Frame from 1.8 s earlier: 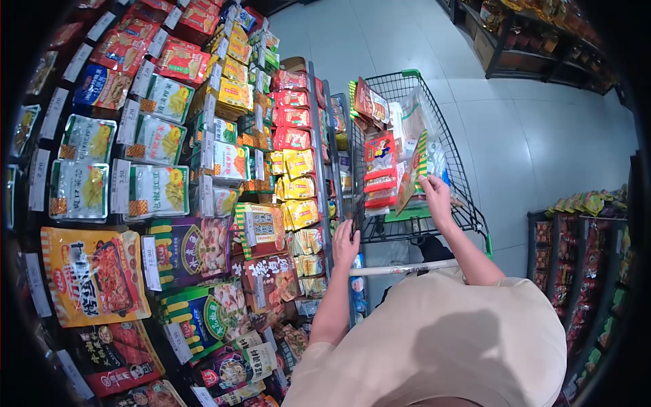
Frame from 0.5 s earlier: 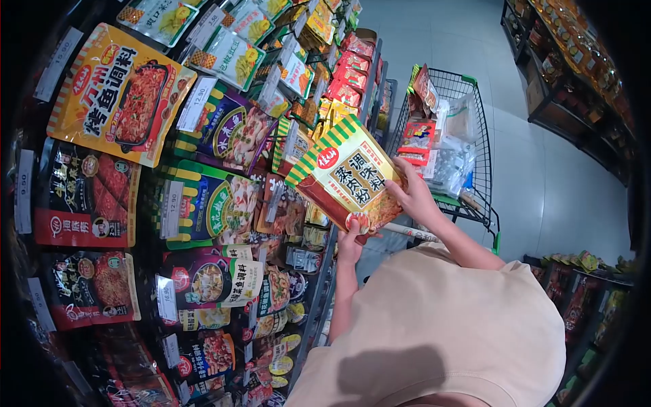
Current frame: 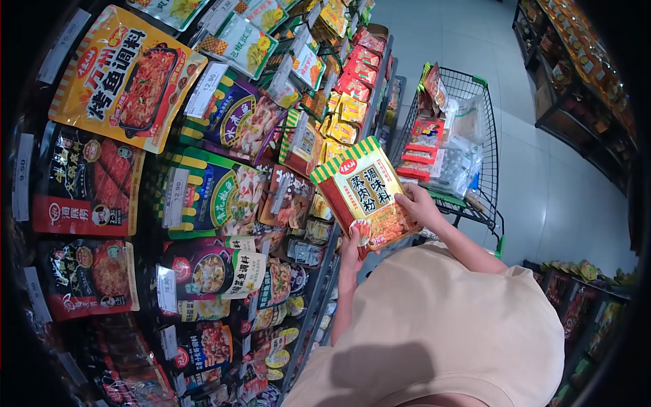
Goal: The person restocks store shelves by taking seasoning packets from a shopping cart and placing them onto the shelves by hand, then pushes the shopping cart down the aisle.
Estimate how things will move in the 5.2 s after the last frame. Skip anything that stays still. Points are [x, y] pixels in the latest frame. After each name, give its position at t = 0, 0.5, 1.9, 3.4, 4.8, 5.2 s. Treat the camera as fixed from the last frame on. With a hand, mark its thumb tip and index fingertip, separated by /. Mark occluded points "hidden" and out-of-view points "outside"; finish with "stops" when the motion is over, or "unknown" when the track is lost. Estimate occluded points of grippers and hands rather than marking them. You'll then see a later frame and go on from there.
green-striped seasoning packet: [366, 195] [354, 204] [306, 190] [296, 160] [310, 151] [308, 143]
left hand: [352, 227]/[361, 218] [351, 232]/[355, 224] [319, 208]/[321, 208] [330, 179]/[332, 177] [321, 173]/[323, 175] [362, 192]/[362, 190]
right hand: [396, 196]/[400, 193] [392, 206]/[392, 198] [370, 201]/[370, 187] [309, 161]/[302, 142] [384, 223]/[385, 219] [390, 225]/[389, 219]

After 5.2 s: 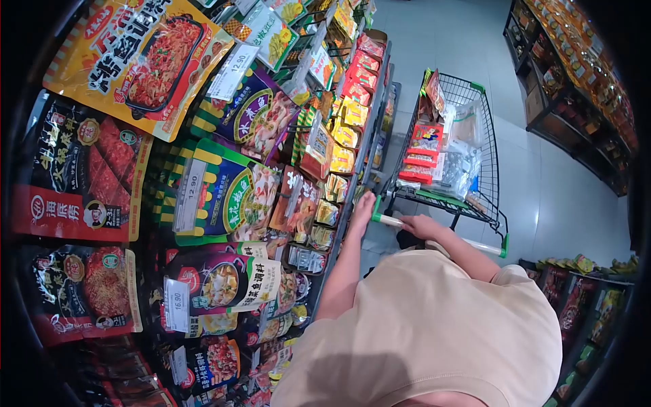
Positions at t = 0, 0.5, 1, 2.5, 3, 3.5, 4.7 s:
shopping cart with green trim: [450, 158] [451, 166] [450, 178] [443, 188] [445, 183] stops
brown-orange seasoning packet: [435, 93] [435, 93] [435, 93] [435, 93] [437, 107] stops
left hand: [372, 195]/[370, 193] [384, 208]/[382, 201] [379, 227]/[377, 219] [386, 199]/[379, 186] [423, 110]/[415, 101] [428, 107]/[421, 99] [426, 104]/[423, 94]
right hand: [403, 227]/[401, 221] [435, 244]/[436, 232] [437, 260]/[439, 253] [457, 230]/[460, 223] stops

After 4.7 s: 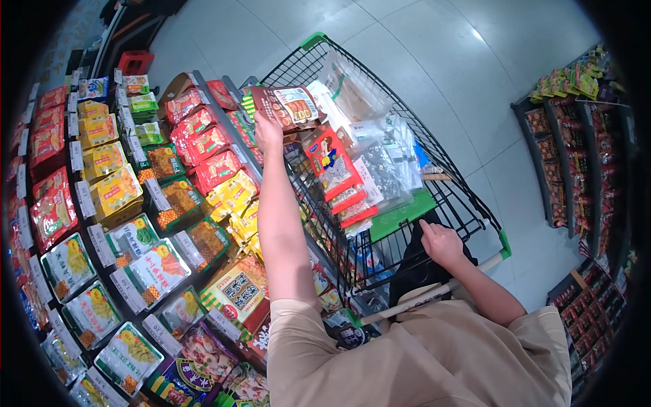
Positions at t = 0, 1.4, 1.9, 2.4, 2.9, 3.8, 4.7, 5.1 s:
shopping cart with green trim: [376, 173] [378, 184] [376, 185] [382, 188] [377, 186] [370, 185] [365, 191] [365, 191]
brown-orange seasoning packet: [287, 107] [366, 235] [371, 261] [374, 264] [371, 261] outside [356, 355] [345, 349]
brown-orange seasoning packet: hidden [371, 242] [379, 269] [385, 272] [388, 269] hidden hidden hidden
left hand: [272, 119]/[257, 114] [337, 253]/[334, 251] [354, 284]/[354, 278] [367, 286]/[358, 280] [372, 277]/[364, 272] outside [332, 370]/[330, 353] [360, 366]/[358, 351]
right hand: [425, 237]/[424, 223] [425, 237]/[425, 228] [424, 236]/[426, 230] [425, 238]/[427, 234] [423, 234]/[424, 227] [422, 235]/[420, 223] [370, 354]/[369, 347] [354, 348]/[356, 342]

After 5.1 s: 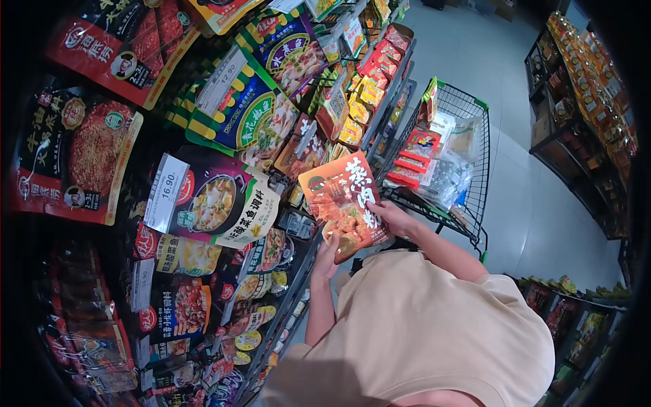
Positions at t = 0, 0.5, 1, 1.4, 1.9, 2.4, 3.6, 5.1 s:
brown-orange seasoning packet: [345, 206] [312, 197] [308, 183] [307, 177] [305, 167] [307, 164] [307, 152] [307, 152]
brown-orange seasoning packet: hidden hidden hidden hidden hidden hidden [406, 190] [400, 168]
left hand: [332, 233]/[338, 226] [310, 222]/[317, 219] [300, 209]/[305, 206] [303, 205]/[307, 204] [312, 195]/[316, 191] [322, 193]/[325, 188] [325, 256]/[327, 257] [375, 224]/[357, 193]
right hand: [368, 203]/[361, 209] [344, 193]/[346, 177] [327, 187]/[325, 163] [323, 186]/[319, 160] [321, 175]/[309, 149] [321, 172]/[304, 152] [407, 182]/[406, 172] [404, 149]/[401, 163]

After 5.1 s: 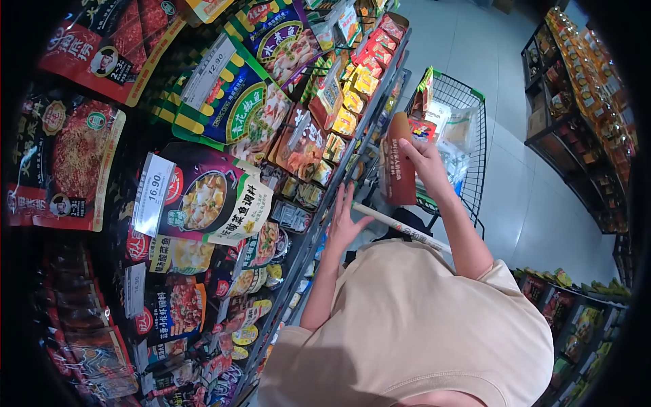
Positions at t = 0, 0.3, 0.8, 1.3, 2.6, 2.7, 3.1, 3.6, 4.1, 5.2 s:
brown-orange seasoning packet: [398, 161] [378, 173] [359, 178] [325, 195] [302, 158] [302, 157] [303, 158] [302, 153] [302, 148] [307, 146]
left hand: [371, 217]/[352, 186] [374, 215]/[350, 185] [354, 213]/[353, 204] [308, 222]/[312, 222] [301, 182]/[309, 192] [302, 184]/[310, 188] [304, 183]/[312, 183] [307, 181]/[315, 185] [310, 181]/[317, 181] [343, 183]/[342, 179]
right hand: [402, 141]/[399, 156] [389, 151]/[378, 158] [368, 161]/[366, 172] [367, 178]/[356, 175] [314, 165]/[300, 141] [314, 165]/[299, 141] [311, 162]/[299, 138] [312, 162]/[295, 140] [316, 164]/[300, 143] [434, 204]/[433, 209]

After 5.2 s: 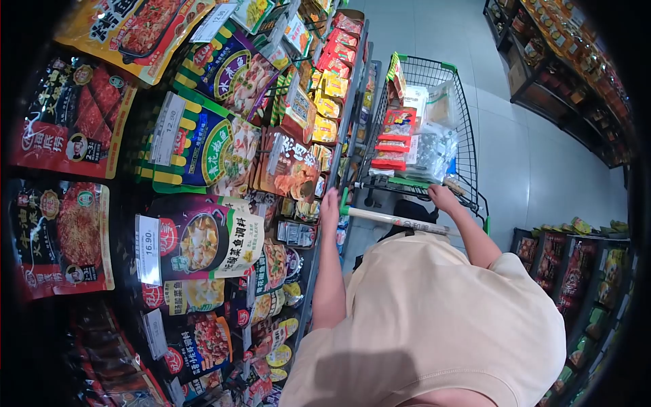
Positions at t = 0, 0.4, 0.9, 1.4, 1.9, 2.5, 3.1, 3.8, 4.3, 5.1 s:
shopping cart with green trim: [422, 142] [428, 147] [430, 158] [441, 184] [438, 193] [438, 189] stops
green-striped seasoning packet: [396, 76] [396, 76] [396, 76] [396, 76] [396, 76] [392, 118] [404, 115] [447, 232] [442, 345] [377, 277]
left hand: [333, 191]/[332, 187] [352, 187]/[349, 179] [354, 201]/[350, 193] [348, 232]/[343, 224] [360, 239]/[353, 234] [381, 128]/[377, 131] [391, 119]/[391, 125] [357, 247]/[362, 245] [346, 318]/[353, 319] [332, 266]/[349, 253]
right hand: [429, 188]/[430, 193] [454, 195]/[455, 200] [460, 206]/[459, 212] [453, 246]/[455, 243] [462, 246]/[462, 243] [452, 243]/[452, 235] [471, 239]/[472, 230] [459, 239]/[457, 227] [445, 259]/[433, 250] [425, 270]/[411, 264]

